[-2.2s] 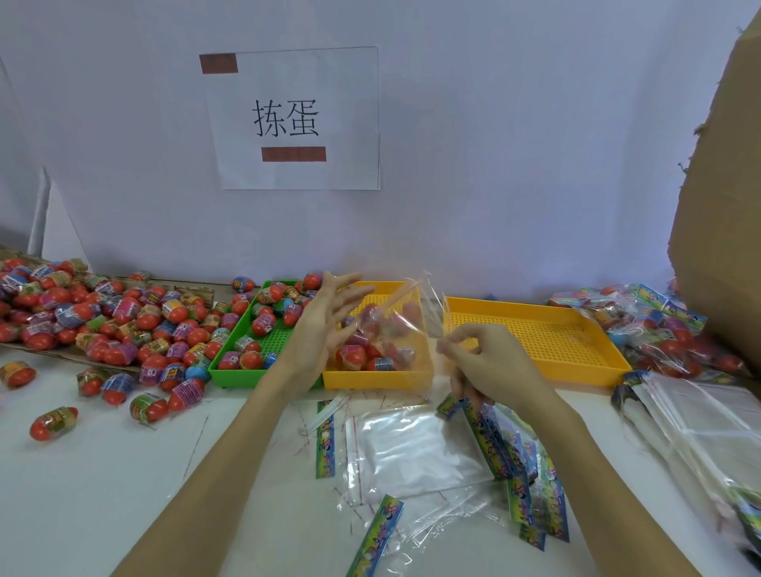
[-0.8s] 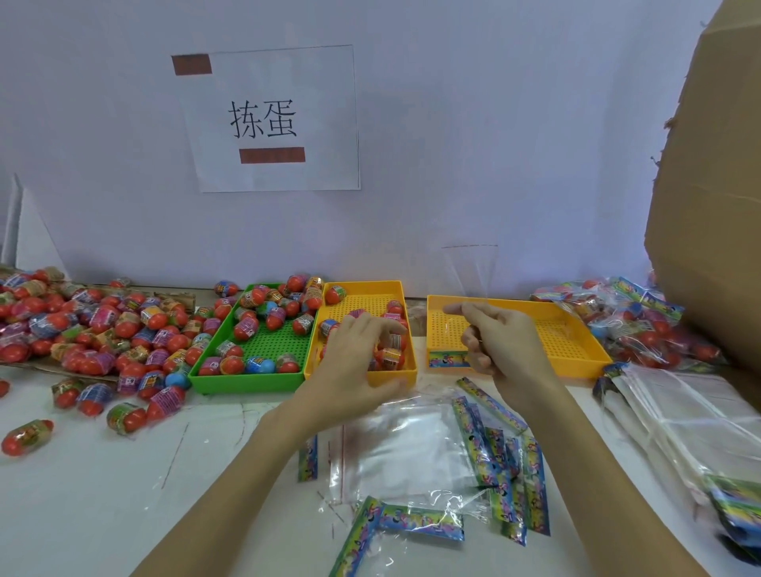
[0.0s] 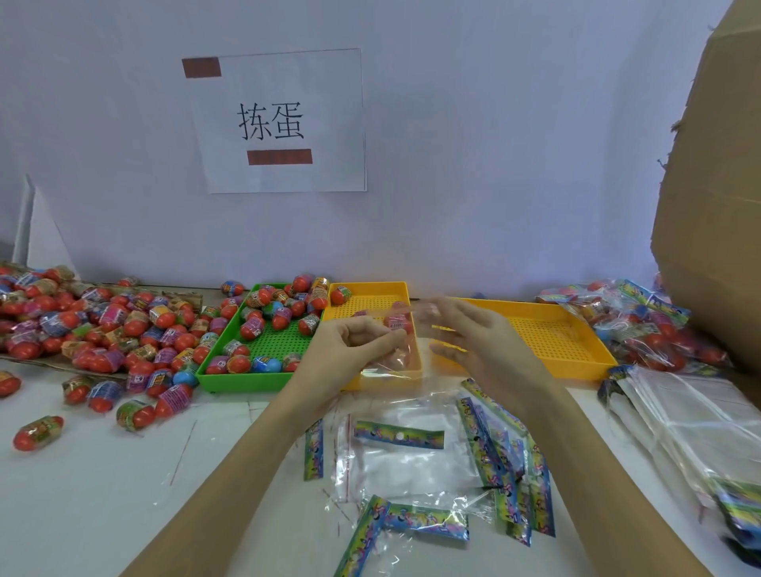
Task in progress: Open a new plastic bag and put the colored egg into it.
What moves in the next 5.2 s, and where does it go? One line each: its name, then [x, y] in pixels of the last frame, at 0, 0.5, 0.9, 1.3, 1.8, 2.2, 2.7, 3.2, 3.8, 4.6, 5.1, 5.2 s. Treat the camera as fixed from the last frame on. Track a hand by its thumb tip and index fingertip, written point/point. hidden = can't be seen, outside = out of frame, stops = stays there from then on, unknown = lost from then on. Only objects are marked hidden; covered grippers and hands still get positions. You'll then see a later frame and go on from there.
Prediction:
clear plastic bag with colorful header: [398, 375] [398, 354] [367, 334] [369, 336] [379, 366] [367, 362] [336, 347] [355, 360] [367, 380] [367, 377] [360, 393] [363, 395]
red egg with gold wrapper: hidden hidden hidden hidden hidden hidden hidden [416, 305] [392, 311] [392, 310] hidden hidden
left hand: [400, 335]/[398, 343] [399, 339]/[400, 316] [394, 340]/[411, 341] [316, 272]/[374, 301] [392, 354]/[398, 328] [376, 335]/[384, 320] [349, 326]/[356, 315] [369, 336]/[376, 319] [393, 344]/[404, 317] [387, 346]/[394, 319] [385, 358]/[398, 325] [388, 361]/[400, 326]
right hand: [435, 301]/[416, 307] [452, 282]/[424, 318] [406, 321]/[407, 328] [414, 309]/[423, 331] [402, 324]/[387, 321] [425, 303]/[403, 289] [392, 358]/[377, 353] [415, 310]/[426, 291] [390, 330]/[392, 297] [390, 323]/[398, 299] [366, 347]/[367, 352] [361, 348]/[365, 362]

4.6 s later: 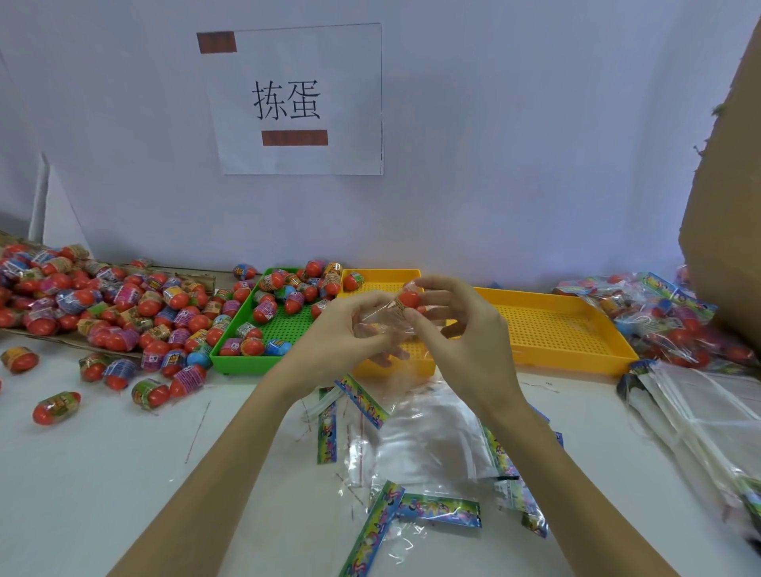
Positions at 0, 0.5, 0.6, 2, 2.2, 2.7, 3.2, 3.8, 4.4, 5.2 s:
clear plastic bag with colorful header: [383, 363] [376, 379] [379, 381] [379, 348] [387, 357] [383, 368] [386, 363] [388, 376] [370, 379] [389, 346]
red egg with gold wrapper: [410, 296] hidden hidden [358, 355] [366, 358] [365, 364] [368, 362] [372, 379] [357, 375] [350, 328]
red egg with blue wrapper: hidden hidden hidden [434, 270] [418, 285] [412, 298] [420, 295] [402, 321] [383, 368] [400, 350]
left hand: [403, 333]/[412, 306] [401, 345]/[414, 312] [403, 348]/[417, 313] [395, 304]/[396, 284] [408, 315]/[405, 282] [399, 305]/[413, 300] [370, 281]/[405, 288] [389, 304]/[406, 303] [385, 302]/[399, 293] [402, 332]/[404, 307]
right hand: [408, 309]/[417, 284] [383, 333]/[383, 338] [378, 334]/[382, 349] [441, 282]/[443, 257] [422, 298]/[427, 275] [421, 308]/[414, 289] [433, 302]/[428, 287] [422, 325]/[407, 306] [389, 357]/[381, 347] [423, 303]/[415, 275]

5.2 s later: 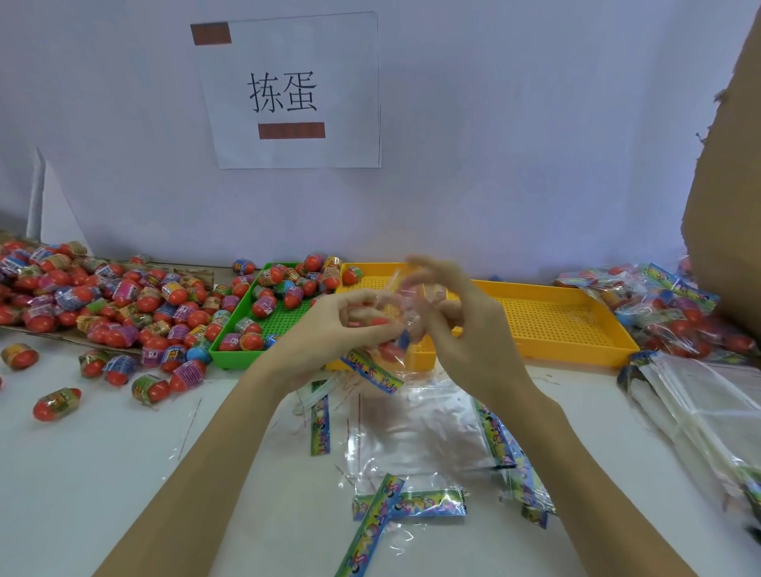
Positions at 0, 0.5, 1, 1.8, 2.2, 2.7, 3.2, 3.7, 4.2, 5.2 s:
clear plastic bag with colorful header: [388, 339] [358, 293] [363, 298] [395, 338] [396, 341] [394, 344] [316, 304] [299, 294] [386, 328] [407, 347]
red egg with gold wrapper: [348, 321] [344, 293] [350, 300] [380, 329] hidden hidden hidden hidden [371, 339] [397, 365]
red egg with blue wrapper: [398, 343] [371, 305] [374, 310] [402, 348] [403, 354] [404, 353] [331, 311] [314, 302] [396, 341] [418, 365]
red egg with green wrapper: hidden hidden hidden [417, 283] [419, 289] [379, 310] hidden hidden hidden [393, 331]
red egg with orange wrapper: hidden hidden hidden hidden hidden hidden hidden hidden [444, 273] [418, 297]
left hand: [400, 324]/[403, 300] [367, 287]/[357, 269] [374, 294]/[366, 273] [418, 340]/[410, 299] [420, 314]/[412, 306] [405, 307]/[407, 300] [309, 256]/[312, 282] [282, 253]/[289, 263] [392, 291]/[388, 287] [425, 322]/[409, 300]
right hand: [421, 295]/[413, 268] [401, 334]/[399, 326] [412, 317]/[409, 307] [417, 296]/[418, 270] [422, 285]/[431, 276] [407, 300]/[395, 292] [361, 361]/[344, 343] [348, 360]/[337, 343] [434, 271]/[459, 260] [427, 293]/[425, 278]

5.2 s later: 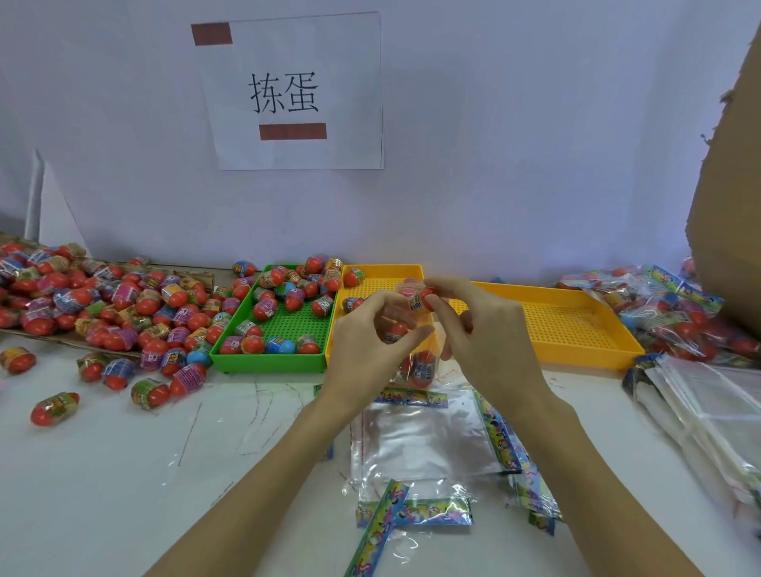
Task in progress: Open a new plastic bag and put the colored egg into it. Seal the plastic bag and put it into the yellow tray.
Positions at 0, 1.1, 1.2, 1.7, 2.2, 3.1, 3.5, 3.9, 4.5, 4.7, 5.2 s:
clear plastic bag with colorful header: [411, 351] [412, 360] [410, 358] [401, 373] [404, 367] [415, 382] [413, 384] [411, 391] [377, 354] [381, 356] [386, 360]
red egg with gold wrapper: [401, 369] [400, 375] [396, 372] [389, 385] [393, 382] [403, 394] [401, 395] [401, 401] [366, 369] [370, 371] [372, 376]
red egg with blue wrapper: [422, 369] [423, 377] [417, 374] [414, 391] [418, 389] [430, 402] [428, 403] [427, 409] [390, 376] [393, 381] [395, 384]
red egg with green wrapper: [397, 334] hidden hidden [392, 358] [391, 355] [406, 365] [403, 367] [403, 370] [364, 341] [369, 345] [373, 347]
red egg with orange wrapper: [422, 300] [423, 316] [420, 336] [416, 361] [420, 357] [433, 369] [431, 372] [432, 377] [394, 343] [400, 348] [404, 351]
left hand: [430, 326]/[412, 303] [432, 320]/[420, 309] [426, 315]/[414, 308] [415, 319]/[410, 319] [403, 304]/[413, 311] [407, 313]/[430, 313] [403, 314]/[422, 320] [407, 319]/[430, 326] [354, 290]/[378, 301] [364, 291]/[385, 301] [367, 293]/[386, 303]
right hand: [432, 296]/[429, 280] [436, 300]/[429, 305] [434, 299]/[425, 309] [408, 335]/[407, 290] [433, 309]/[421, 305] [428, 308]/[420, 304] [421, 314]/[420, 309] [424, 311]/[427, 317] [471, 310]/[471, 321] [450, 327]/[461, 334] [460, 303]/[466, 321]

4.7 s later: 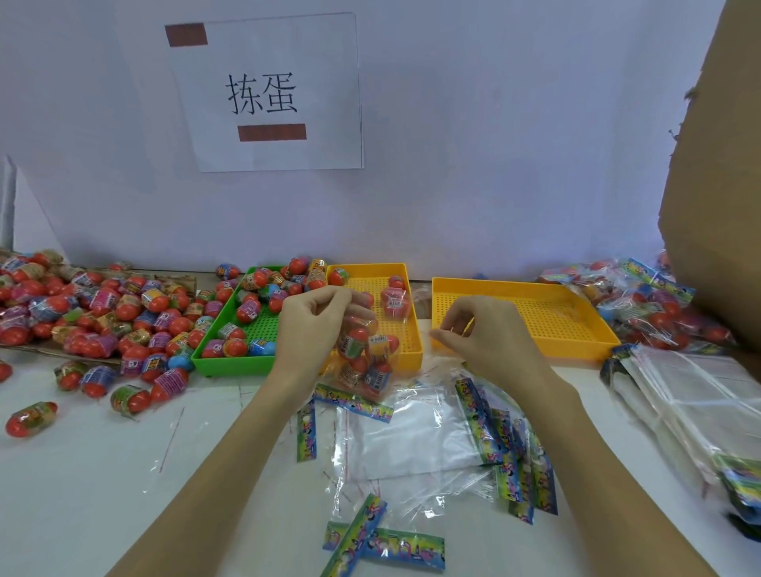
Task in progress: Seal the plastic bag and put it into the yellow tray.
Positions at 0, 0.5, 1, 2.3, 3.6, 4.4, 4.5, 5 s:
clear plastic bag with colorful header: [364, 355] [369, 358] [371, 362] [416, 359] [414, 357] [415, 350] [417, 350] [412, 331]
red egg with gold wrapper: [353, 370] [355, 375] [357, 376] [407, 370] [405, 365] [407, 358] [409, 359] [404, 344]
red egg with blue wrapper: [376, 379] [378, 382] [379, 386] [431, 364] [431, 360] [431, 351] [432, 350] [429, 337]
red egg with green wrapper: [352, 344] [355, 347] [358, 350] [393, 342] [392, 340] [393, 336] [395, 336] [391, 321]
red egg with orange wrapper: [383, 346] [386, 349] [388, 352] [421, 333] [420, 335] [419, 328] [420, 329] [418, 308]
left hand: [346, 291]/[367, 300] [349, 293]/[368, 302] [352, 295]/[371, 306] [374, 309]/[386, 306] [366, 317]/[375, 308] [359, 324]/[378, 316] [363, 323]/[379, 318] [374, 312]/[371, 300]
right hand: [432, 324]/[443, 331] [441, 300]/[447, 318] [465, 292]/[469, 276] [436, 306]/[435, 311] [445, 310]/[436, 314] [443, 302]/[434, 302] [439, 307]/[435, 301] [440, 292]/[435, 278]

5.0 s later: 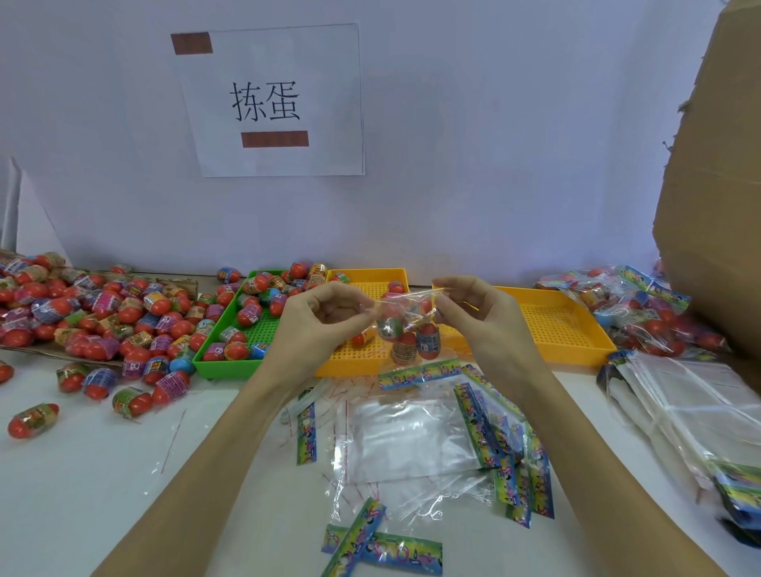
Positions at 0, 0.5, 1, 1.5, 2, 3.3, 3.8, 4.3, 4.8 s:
clear plastic bag with colorful header: [411, 335] [405, 330] [412, 339] [397, 341] [397, 337] [390, 292] [426, 304] [421, 289] [499, 280]
red egg with gold wrapper: [403, 349] [395, 340] [403, 351] [398, 356] [410, 348] [404, 299] [415, 292] [410, 282] hidden
red egg with blue wrapper: [428, 341] [422, 335] [428, 343] [412, 332] [409, 319] [398, 279] [443, 298] [439, 285] hidden
red egg with green wrapper: [390, 326] [385, 313] [388, 327] [369, 347] [381, 355] [385, 311] [412, 320] [402, 310] hidden
red egg with orange wrapper: [417, 313] [418, 301] [418, 313] [384, 322] [379, 323] [376, 286] [435, 328] [427, 318] hidden
left hand: [374, 317]/[371, 305] [375, 300]/[376, 297] [380, 317]/[377, 301] [372, 301]/[376, 309] [366, 297]/[371, 306] [368, 315]/[366, 273] [394, 334]/[407, 308] [387, 320]/[389, 303] [400, 344]/[397, 344]
right hand: [439, 297]/[434, 284] [440, 284]/[424, 294] [430, 300]/[427, 307] [427, 300]/[408, 323] [434, 300]/[422, 319] [447, 296]/[449, 302] [432, 306]/[416, 309] [432, 299]/[413, 296] [517, 271]/[504, 290]

